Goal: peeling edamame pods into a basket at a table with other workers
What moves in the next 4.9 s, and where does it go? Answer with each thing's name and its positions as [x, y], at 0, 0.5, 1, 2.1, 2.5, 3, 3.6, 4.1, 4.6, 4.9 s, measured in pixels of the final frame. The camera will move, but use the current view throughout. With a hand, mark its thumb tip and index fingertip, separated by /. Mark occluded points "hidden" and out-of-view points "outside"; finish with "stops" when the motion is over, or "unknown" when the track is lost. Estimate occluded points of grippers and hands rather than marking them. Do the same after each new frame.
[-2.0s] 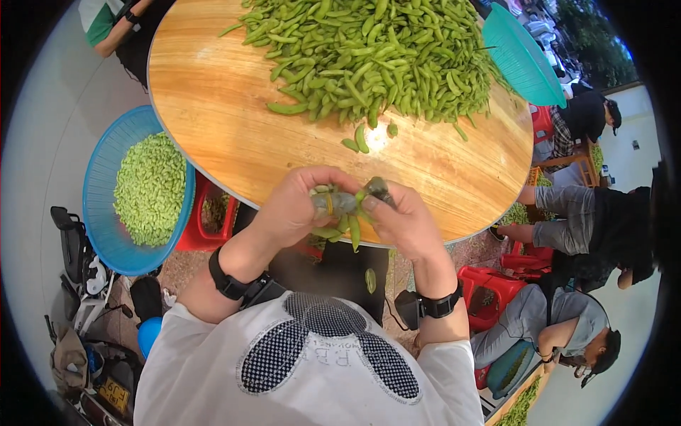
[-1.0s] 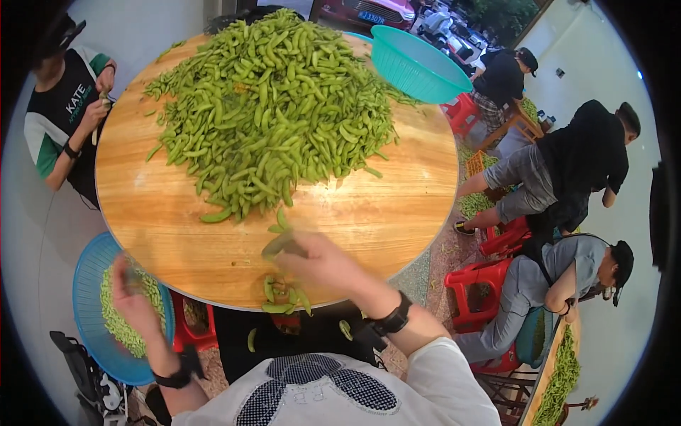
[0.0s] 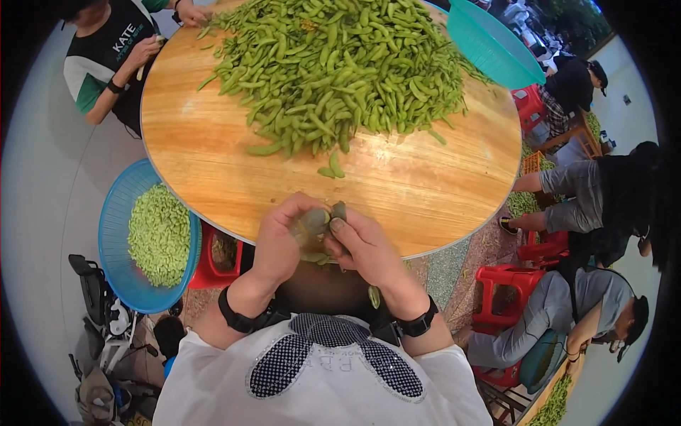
green edamame pod: [336, 165] [336, 165] [331, 162] [319, 211] [316, 201] hidden hidden hidden hidden hidden
green edamame pod: hidden hidden hidden hidden hidden hidden [317, 211] [315, 231] [317, 217] hidden
left hand: [320, 217]/[323, 209] [315, 216]/[320, 196] [303, 212]/[302, 178] [315, 220]/[322, 206] [315, 216]/[317, 200] [328, 238]/[343, 220] [305, 193]/[306, 187] [315, 212]/[314, 221] [318, 200]/[314, 186] [318, 199]/[316, 179]
right hand: [334, 221]/[329, 236] [336, 211]/[333, 222] [346, 163]/[350, 161] [341, 223]/[335, 232] [331, 207]/[328, 219] [348, 158]/[362, 152] [331, 215]/[337, 234] [328, 228]/[331, 243] [334, 209]/[337, 209] [333, 202]/[330, 209]

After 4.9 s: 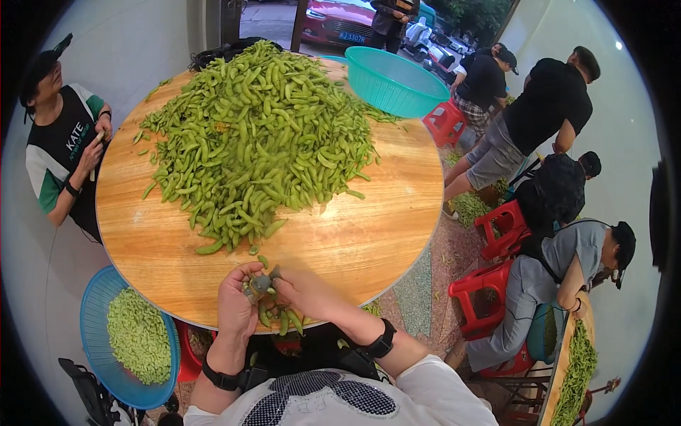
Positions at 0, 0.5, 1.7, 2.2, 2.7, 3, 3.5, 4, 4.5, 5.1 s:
green edamame pod: hidden hidden hidden hidden [281, 240] [279, 284] [283, 297] [273, 288] hidden hidden
left hand: [264, 282]/[259, 265] [259, 276]/[258, 261] [273, 287]/[264, 265] [228, 279]/[223, 273] [257, 276]/[258, 262] [271, 278]/[272, 270] [278, 291]/[279, 284] [276, 286]/[272, 272] [262, 278]/[268, 272] [286, 323]/[303, 305]
right hand: [277, 281]/[278, 287] [276, 285]/[278, 280] [274, 268]/[269, 259] [284, 306]/[285, 302] [290, 248]/[300, 238] [288, 282]/[287, 290] [293, 287]/[290, 299] [284, 285]/[288, 282] [274, 296]/[286, 291] [300, 244]/[306, 235]

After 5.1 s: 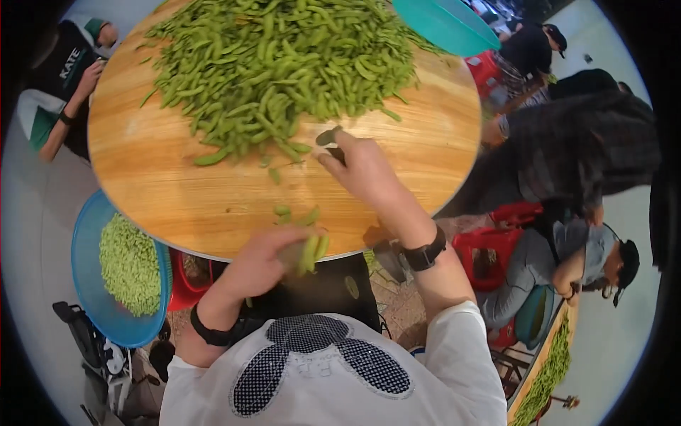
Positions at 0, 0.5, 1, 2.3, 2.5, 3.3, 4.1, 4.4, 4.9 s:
handful of shelled edamame beans: hidden hidden [248, 213] [257, 229] [264, 222] [255, 216] [258, 222] hidden hidden
green edamame pod: [300, 148] [292, 172] [280, 206] hidden hidden hidden hidden hidden hidden
green edamame pod: hidden hidden hidden [290, 233] [288, 215] [287, 215] hidden hidden hidden
left hand: [290, 255]/[314, 234] [273, 194]/[276, 176] [270, 200]/[267, 194] [287, 234]/[288, 219] [286, 226]/[286, 207] [275, 208]/[280, 195] [282, 219]/[281, 210] [265, 207]/[268, 195] [237, 197]/[246, 188]
right hand: [317, 160]/[325, 151] [297, 176]/[299, 176] [296, 207]/[294, 228] [301, 224]/[289, 233] [298, 217]/[296, 230] [294, 211]/[303, 203] [294, 223]/[296, 225] [285, 218]/[293, 218] [257, 238]/[269, 230]

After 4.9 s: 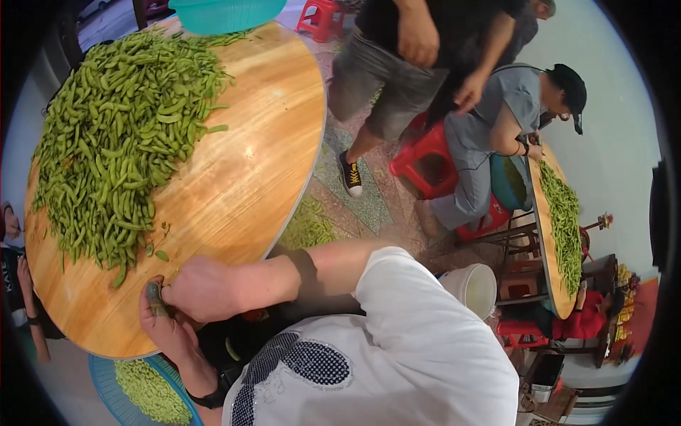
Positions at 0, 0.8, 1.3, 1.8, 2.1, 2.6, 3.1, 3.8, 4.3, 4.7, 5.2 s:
green edamame pod: hidden [205, 181] [183, 276] [192, 285] [182, 283] hidden hidden hidden hidden hidden hidden
green edamame pod: hidden hidden hidden hidden hidden hidden hidden [179, 282] [189, 280] [175, 260] [171, 262]
left hand: [152, 290]/[154, 278] [200, 297]/[194, 276] [176, 277]/[170, 268] [186, 288]/[184, 282] [180, 286]/[169, 278] [190, 290]/[170, 266] [156, 297]/[145, 285] [168, 279]/[161, 266] [178, 273]/[170, 261] [170, 272]/[162, 260] [178, 274]/[175, 254]
right hand: [185, 311]/[190, 298] [214, 180]/[221, 180] [191, 271]/[200, 283] [196, 279]/[200, 286] [188, 281]/[194, 277] [187, 276]/[193, 275] [155, 235]/[165, 220] [182, 272]/[188, 284] [186, 270]/[193, 272] [185, 272]/[197, 266] [191, 273]/[190, 270]

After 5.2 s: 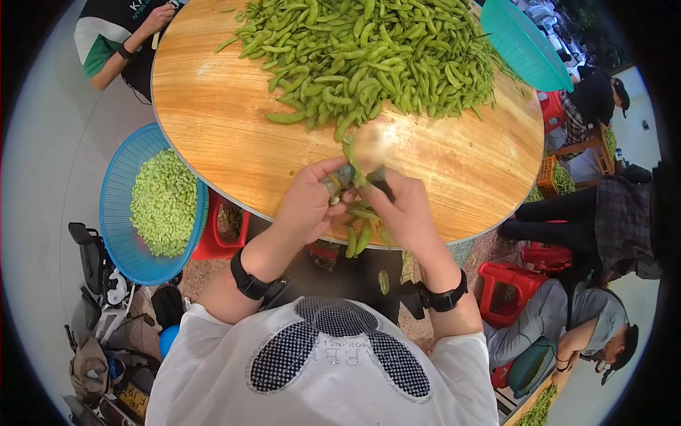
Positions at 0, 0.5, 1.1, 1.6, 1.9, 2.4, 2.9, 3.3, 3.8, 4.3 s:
handful of shelled edamame beans: [330, 177] [332, 183] [325, 183] [319, 183] [295, 178] [303, 180] [312, 182] [320, 183] [320, 190] [332, 159]
green edamame pod: hidden hidden hidden hidden [345, 135] [363, 169] [365, 188] [352, 203] hidden hidden
green edamame pod: hidden hidden hidden hidden hidden hidden hidden hidden [358, 213] [366, 167]
left hand: [349, 179]/[364, 165] [358, 182]/[360, 172] [344, 195]/[348, 189] [345, 189]/[342, 180] [317, 181]/[326, 170] [360, 208]/[372, 183] [353, 193]/[368, 174] [351, 183]/[341, 177] [349, 197]/[353, 188] [359, 157]/[365, 146]
right hand: [364, 192]/[363, 189] [383, 202]/[378, 192] [363, 206]/[363, 214] [354, 195]/[357, 198] [356, 135]/[361, 136] [377, 186]/[378, 188] [377, 195]/[368, 207] [368, 205]/[361, 214] [369, 207]/[355, 209] [375, 172]/[377, 175]

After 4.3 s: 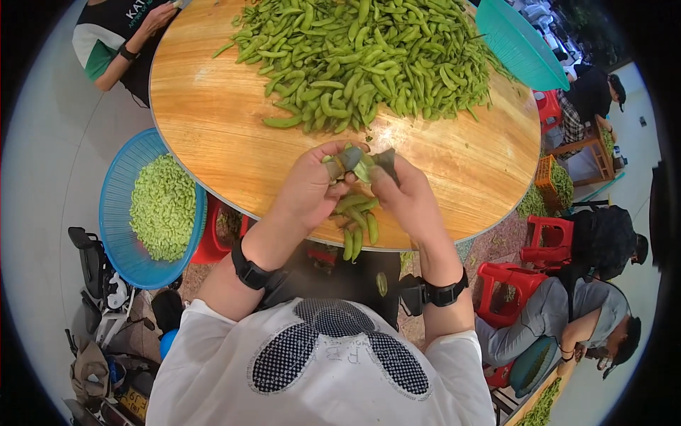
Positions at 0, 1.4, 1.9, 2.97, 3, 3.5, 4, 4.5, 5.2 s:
green edamame pod: hidden hidden [374, 139] [355, 176] [353, 179] hidden hidden hidden hidden
green edamame pod: hidden hidden hidden hidden hidden [354, 200] [343, 167] [331, 137] [293, 133]
left hand: [355, 160]/[362, 149] [142, 176]/[143, 169] [130, 180]/[134, 167] [347, 173]/[355, 161] [348, 173]/[355, 162] [350, 199]/[361, 192] [334, 161]/[352, 145] [329, 132]/[342, 117] [289, 140]/[298, 119]
right hand: [372, 174]/[374, 177] [353, 162]/[373, 157] [383, 143]/[395, 141] [367, 180]/[364, 196] [367, 181]/[362, 197] [365, 202]/[357, 207] [352, 172]/[357, 166] [336, 148]/[347, 145] [346, 162]/[355, 150]

